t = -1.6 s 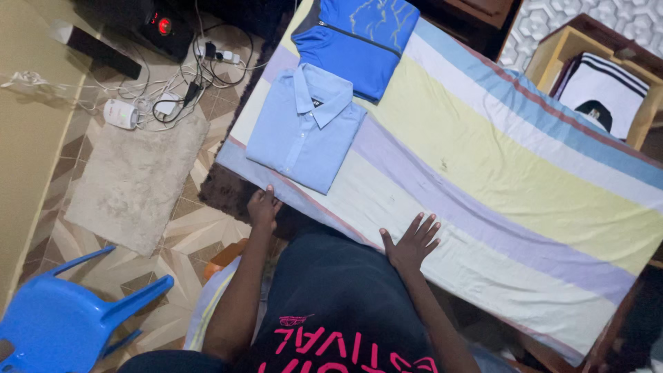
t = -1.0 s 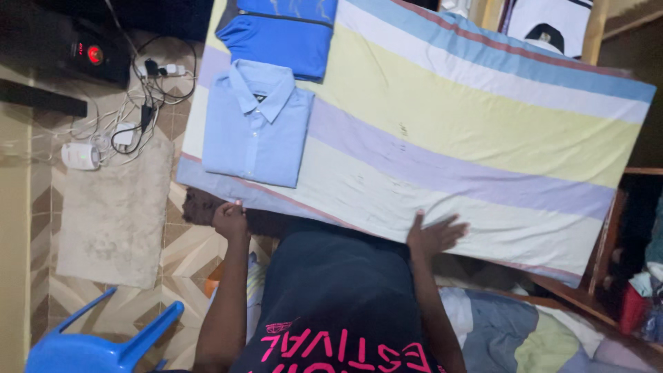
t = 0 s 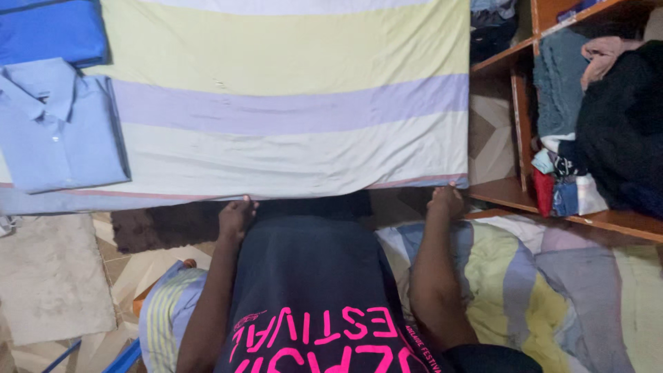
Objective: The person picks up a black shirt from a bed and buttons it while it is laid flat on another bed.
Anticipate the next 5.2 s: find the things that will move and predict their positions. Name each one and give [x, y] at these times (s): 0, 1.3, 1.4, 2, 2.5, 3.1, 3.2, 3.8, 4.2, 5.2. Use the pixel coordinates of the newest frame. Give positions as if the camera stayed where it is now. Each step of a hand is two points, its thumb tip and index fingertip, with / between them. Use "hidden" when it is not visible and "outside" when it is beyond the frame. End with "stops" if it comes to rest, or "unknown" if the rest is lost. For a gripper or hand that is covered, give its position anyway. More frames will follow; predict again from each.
black button-up shirt with white print: hidden hidden hidden hidden outside outside outside outside outside [235, 152]
left hand: [250, 197]/[253, 202] [250, 211]/[215, 193] [247, 214]/[212, 193] [250, 195]/[243, 177] [252, 235]/[258, 221] [221, 280]/[225, 269] [202, 282]/[208, 270] [98, 299]/[107, 285] [96, 325]/[104, 308] [162, 112]/[196, 110]
right hand: [459, 178]/[446, 183] [318, 206]/[343, 172] [317, 206]/[343, 173] [328, 223]/[364, 225] [286, 289]/[304, 294] [268, 339]/[279, 347] [267, 339]/[279, 346] [251, 319]/[267, 325] [269, 331]/[272, 326] [248, 177]/[224, 160]

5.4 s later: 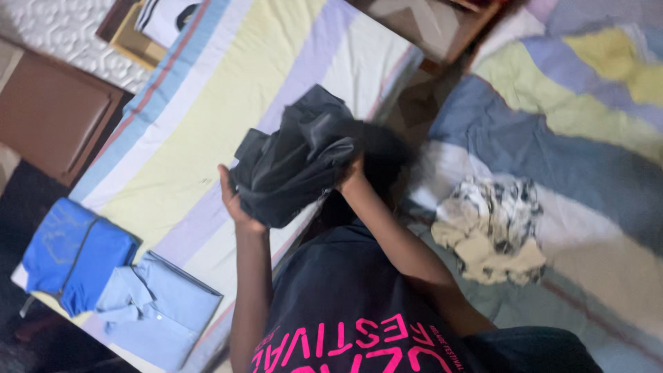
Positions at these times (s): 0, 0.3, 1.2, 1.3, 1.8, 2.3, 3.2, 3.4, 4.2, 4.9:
black button-up shirt with white print: [297, 157] [292, 149] [276, 115] [280, 111] [273, 114] [281, 106] [286, 121] [295, 100] [313, 76] [220, 124]
left hand: [223, 170]/[254, 152] [214, 191]/[229, 175] [363, 132]/[337, 127] [351, 140]/[337, 138] [295, 180]/[289, 183] [305, 186]/[304, 188] [293, 154]/[304, 145] [314, 135]/[330, 126] [259, 163]/[263, 151] [167, 196]/[172, 173]
right hand: [355, 129]/[330, 126] [342, 84]/[323, 82] [276, 95]/[271, 79] [317, 113]/[315, 95] [309, 151]/[318, 153] [309, 181]/[310, 158] [296, 104]/[264, 122] [312, 76]/[276, 96] [398, 13]/[377, 23] [329, 82]/[326, 99]

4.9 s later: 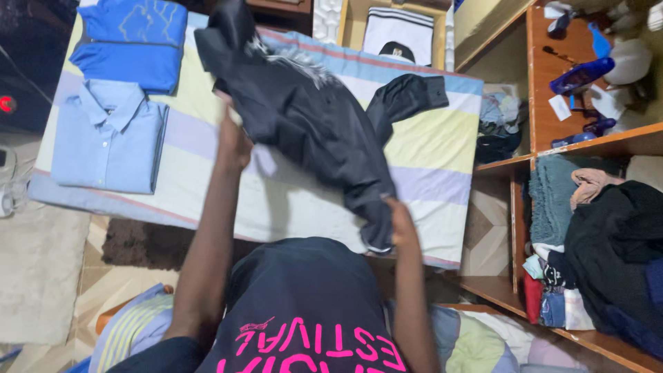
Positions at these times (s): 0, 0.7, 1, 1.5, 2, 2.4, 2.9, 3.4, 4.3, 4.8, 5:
black button-up shirt with white print: [311, 119] [313, 144] [311, 141] [320, 143] [313, 145] [317, 143] [314, 138] [316, 146] stops
left hand: [225, 99]/[248, 93] [251, 180]/[231, 188] [269, 203]/[264, 209] [253, 209]/[248, 211] [256, 211]/[252, 201] [254, 225]/[236, 225] [311, 220]/[311, 216] [334, 224]/[330, 217] [334, 211]/[330, 209] [314, 207]/[312, 205] [299, 203]/[298, 204]
right hand: [385, 195]/[370, 197] [381, 202]/[399, 193] [304, 221]/[317, 210] [336, 215]/[329, 213] [331, 215]/[328, 208] [329, 207]/[328, 202] [328, 217]/[334, 215] [335, 215]/[335, 213] [337, 206]/[338, 207] [351, 201]/[350, 201] [359, 195]/[356, 197]

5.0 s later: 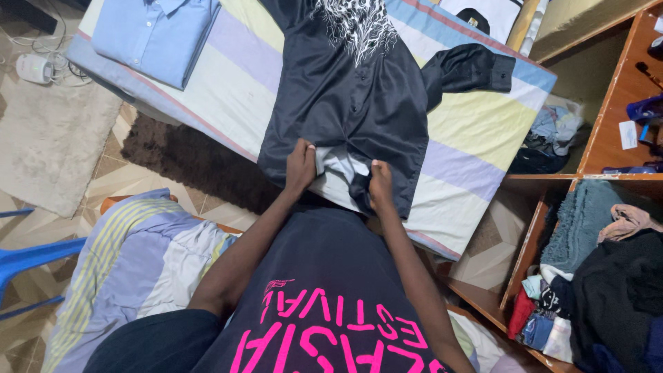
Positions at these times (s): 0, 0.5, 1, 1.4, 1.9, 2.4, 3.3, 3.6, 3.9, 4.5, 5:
black button-up shirt with white print: [352, 91] [350, 94] [348, 97] [356, 97] [349, 103] [350, 111] [350, 102] [354, 99] [352, 98] [352, 92] [349, 90]
left hand: [312, 145]/[311, 147] [277, 152]/[251, 142] [275, 169]/[272, 161] [278, 152]/[275, 162] [275, 172]/[282, 167] [283, 199]/[277, 198] [341, 176]/[337, 163] [343, 183]/[339, 172] [341, 175]/[341, 174] [338, 177]/[338, 174] [354, 162]/[347, 155]
right hand: [374, 161]/[370, 162] [403, 176]/[433, 173] [412, 183]/[410, 181] [445, 174]/[434, 164] [436, 196]/[425, 192] [433, 202]/[444, 201] [357, 167]/[356, 162] [361, 166]/[363, 161] [356, 162]/[361, 158] [356, 152]/[358, 151] [355, 151]/[358, 151]

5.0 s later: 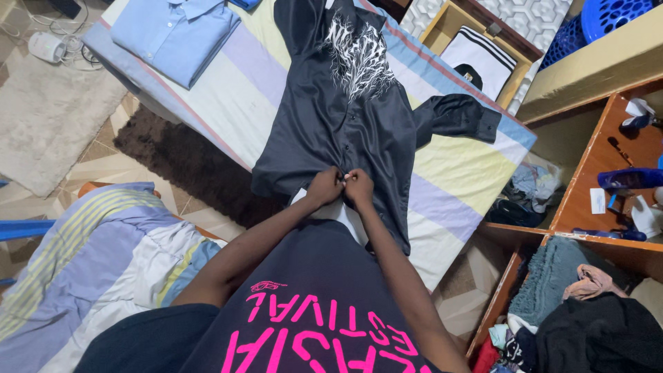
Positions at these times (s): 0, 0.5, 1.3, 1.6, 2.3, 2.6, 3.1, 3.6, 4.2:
black button-up shirt with white print: [350, 116] [353, 119] [353, 122] [353, 123] [352, 122] [353, 122] [358, 131] [355, 129] [354, 125]
left hand: [344, 184]/[338, 176] [346, 183]/[342, 181] [343, 184]/[344, 182] [343, 185]/[344, 183] [329, 177]/[327, 176] [321, 176]/[316, 169] [354, 177]/[351, 170] [348, 173]/[347, 169] [347, 173]/[343, 172]
right hand: [347, 174]/[350, 174] [349, 182]/[347, 181] [347, 186]/[347, 184] [348, 187]/[350, 185] [367, 185]/[368, 184] [363, 182]/[364, 184] [368, 191]/[372, 192] [350, 167]/[357, 165] [353, 169]/[356, 170]

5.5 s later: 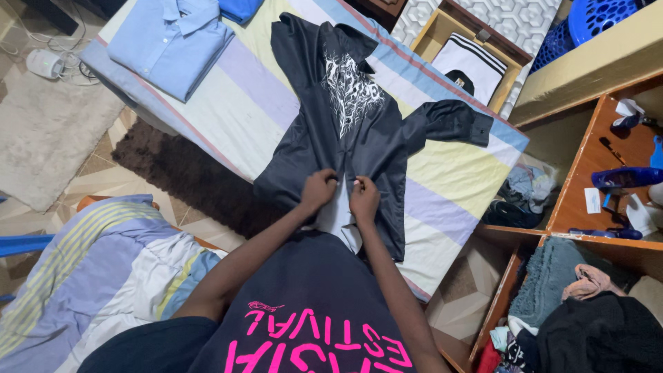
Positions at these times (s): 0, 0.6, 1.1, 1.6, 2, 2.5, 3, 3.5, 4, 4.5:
black button-up shirt with white print: [347, 137] [350, 140] [363, 145] [352, 149] stops
left hand: [334, 180]/[335, 173] [338, 176]/[330, 167] [330, 180]/[333, 170] [339, 190]/[335, 180] [343, 185]/[340, 177] [353, 181]/[346, 178] [351, 182]/[347, 181] [349, 185]/[345, 185] [347, 185]/[342, 185] [321, 179]/[315, 169]
right hand: [354, 181]/[357, 179] [388, 172]/[388, 172] [389, 183]/[389, 182] [361, 201]/[363, 193] [347, 186]/[353, 183] [353, 180]/[354, 180] [354, 180]/[352, 181] [352, 182]/[352, 183] [354, 183]/[357, 183] [351, 187]/[352, 187]

